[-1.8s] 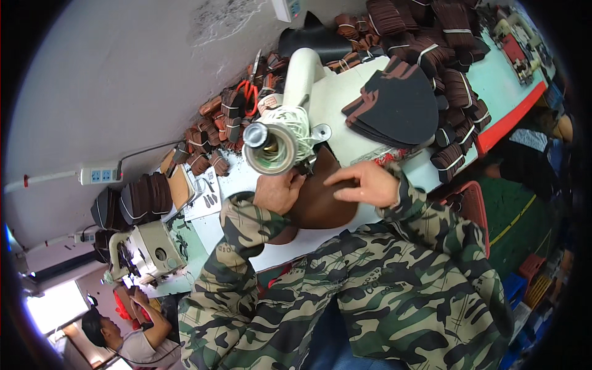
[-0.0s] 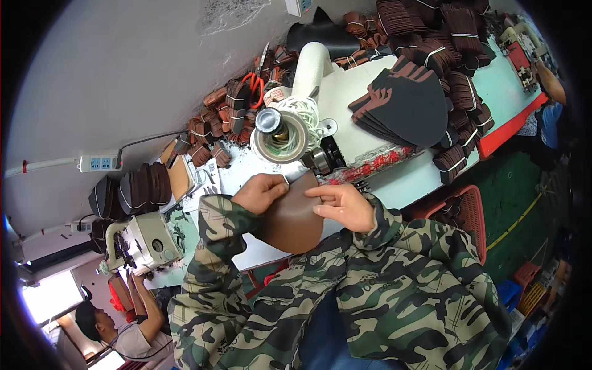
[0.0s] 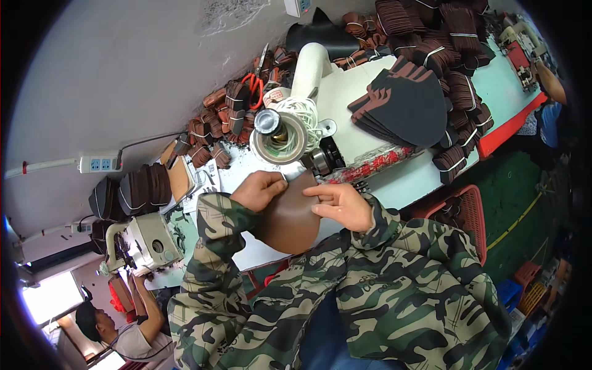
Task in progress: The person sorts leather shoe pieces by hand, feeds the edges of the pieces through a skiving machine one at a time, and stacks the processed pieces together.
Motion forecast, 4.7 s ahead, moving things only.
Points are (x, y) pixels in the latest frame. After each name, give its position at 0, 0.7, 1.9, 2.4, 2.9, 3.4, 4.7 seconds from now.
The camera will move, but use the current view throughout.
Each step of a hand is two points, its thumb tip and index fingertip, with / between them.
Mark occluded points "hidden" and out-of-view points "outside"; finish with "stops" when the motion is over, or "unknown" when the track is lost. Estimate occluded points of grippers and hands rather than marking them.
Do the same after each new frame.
brown leather piece: (290, 216) (335, 190) (410, 113) stops
brown leather piece: hidden hidden (282, 224) (292, 217) (307, 201) (329, 196) (366, 164)
left hand: (282, 186)/(281, 192) (304, 198)/(312, 211) (269, 218)/(265, 213) (283, 193)/(284, 196) (304, 170)/(294, 166) (311, 171)/(303, 173) (301, 170)/(302, 182)
right hand: (314, 211)/(305, 196) (359, 182)/(349, 171) (343, 211)/(335, 203) (320, 209)/(310, 195) (331, 203)/(321, 187) (352, 181)/(344, 171) (400, 174)/(388, 161)

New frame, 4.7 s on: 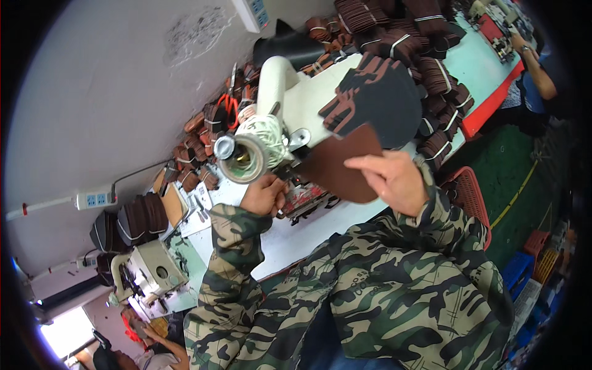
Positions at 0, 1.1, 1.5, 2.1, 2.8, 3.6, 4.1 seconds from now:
stack of dark leather pieces: (375, 97) (386, 94) (359, 177) (350, 238) (293, 269) (260, 279) (297, 279)
brown leather piece: (342, 165) (295, 109) hidden hidden hidden hidden hidden
left hand: (284, 180)/(287, 192) (306, 118)/(308, 111) (369, 173)/(372, 164) (352, 196)/(353, 175) (225, 219)/(227, 217) (246, 256)/(240, 249) (309, 302)/(297, 287)
right hand: (378, 169)/(364, 158) (401, 106)/(392, 94) (368, 175)/(369, 165) (331, 217)/(350, 205) (309, 271)/(295, 250) (265, 268)/(258, 251) (300, 271)/(295, 264)

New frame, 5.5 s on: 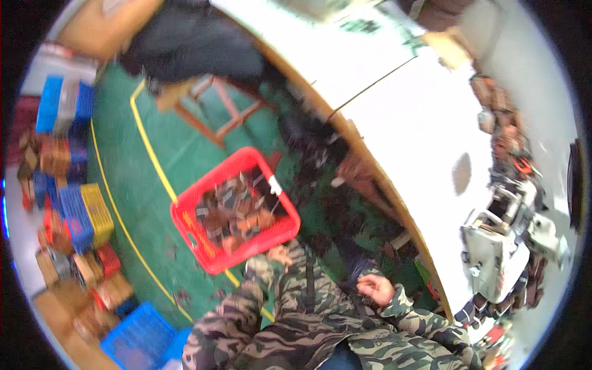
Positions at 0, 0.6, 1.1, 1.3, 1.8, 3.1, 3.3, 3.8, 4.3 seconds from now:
bundle of brown leather pieces: outside outside outside hidden (525, 148) (497, 190) (488, 188) (481, 185) (489, 196)
left hand: (282, 250)/(286, 254) (414, 103)/(407, 110) outside unknown
right hand: (361, 288)/(359, 282) (416, 254)/(413, 246) (433, 241)/(430, 235) (457, 224)/(456, 214) (487, 176)/(494, 166) (464, 181)/(462, 177) (458, 181)/(455, 182) (453, 182)/(451, 187) (467, 198)/(462, 196)

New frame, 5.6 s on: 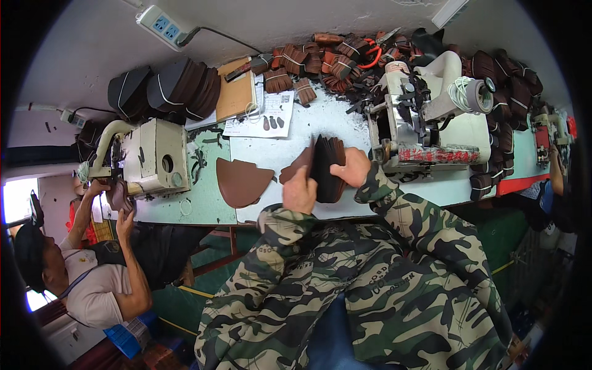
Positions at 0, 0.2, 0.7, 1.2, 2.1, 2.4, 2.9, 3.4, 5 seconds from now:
bundle of brown leather pieces: (329, 168) (358, 159) (358, 167) (357, 169) (336, 149) (315, 165) (326, 180) (343, 178) hidden
brown leather piece: (298, 166) (299, 151) (295, 166) (295, 166) (295, 166) hidden hidden hidden hidden
small stack of brown leather pieces: hidden hidden hidden hidden (250, 172) (261, 176) (262, 164) hidden hidden
left hand: (310, 178)/(304, 164) (306, 176)/(295, 157) (354, 183)/(338, 159) (353, 185)/(340, 160) (239, 171)/(236, 170) (246, 178)/(230, 181) (253, 161)/(250, 149) (324, 172)/(315, 143) (390, 139)/(382, 141)
right hand: (333, 169)/(337, 161) (362, 160)/(361, 148) (353, 169)/(349, 163) (352, 171)/(349, 166) (371, 138)/(359, 123) (334, 161)/(336, 145) (345, 176)/(344, 151) (351, 206)/(353, 193) (413, 179)/(401, 163)

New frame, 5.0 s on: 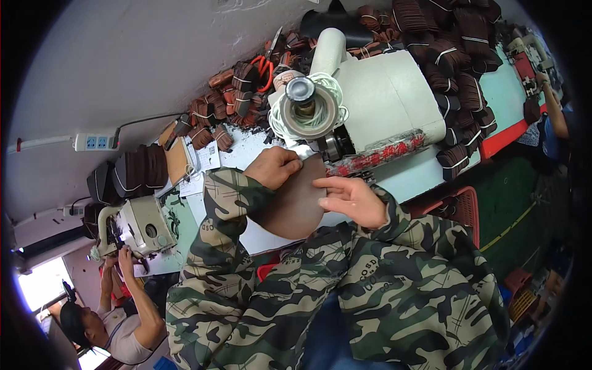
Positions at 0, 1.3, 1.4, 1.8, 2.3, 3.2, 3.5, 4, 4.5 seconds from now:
brown leather piece: (294, 202) (328, 191) (312, 197) (354, 163) (413, 109) (413, 109) (413, 109) hidden hidden
brown leather piece: hidden hidden hidden hidden (276, 204) (337, 180) (336, 184) (407, 112) (411, 111)
left hand: (298, 165)/(295, 167) (306, 159)/(307, 170) (303, 157)/(305, 167) (307, 151)/(307, 165) (269, 193)/(264, 181) (308, 160)/(299, 159) (299, 173)/(304, 188) (271, 152)/(268, 150) (275, 211)/(276, 208)
right hand: (324, 206)/(315, 187) (346, 204)/(338, 193) (332, 210)/(323, 200) (375, 172)/(366, 160) (370, 168)/(367, 156) (350, 171)/(339, 158) (355, 192)/(345, 181) (440, 137)/(430, 112) (348, 210)/(338, 197)

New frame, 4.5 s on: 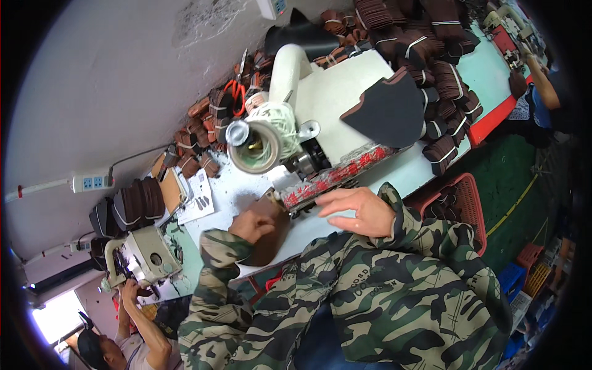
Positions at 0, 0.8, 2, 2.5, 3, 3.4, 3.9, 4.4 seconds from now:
brown leather piece: (266, 233) (327, 173) (375, 104) (375, 104) (375, 104) (375, 104) hidden hidden
brown leather piece: hidden hidden (264, 225) (291, 229) (306, 201) (318, 202) (365, 116) (385, 108)
left hand: (268, 228)/(269, 225) (288, 187)/(294, 192) (254, 218)/(249, 210) (278, 209)/(282, 210) (294, 173)/(284, 171) (281, 192)/(285, 206) (261, 167)/(267, 173) (256, 218)/(253, 214)
right hand: (334, 223)/(323, 211) (344, 174)/(333, 164) (302, 187)/(309, 182) (313, 216)/(303, 209) (326, 199)/(314, 186) (334, 213)/(322, 203) (399, 151)/(383, 134) (338, 199)/(332, 188)

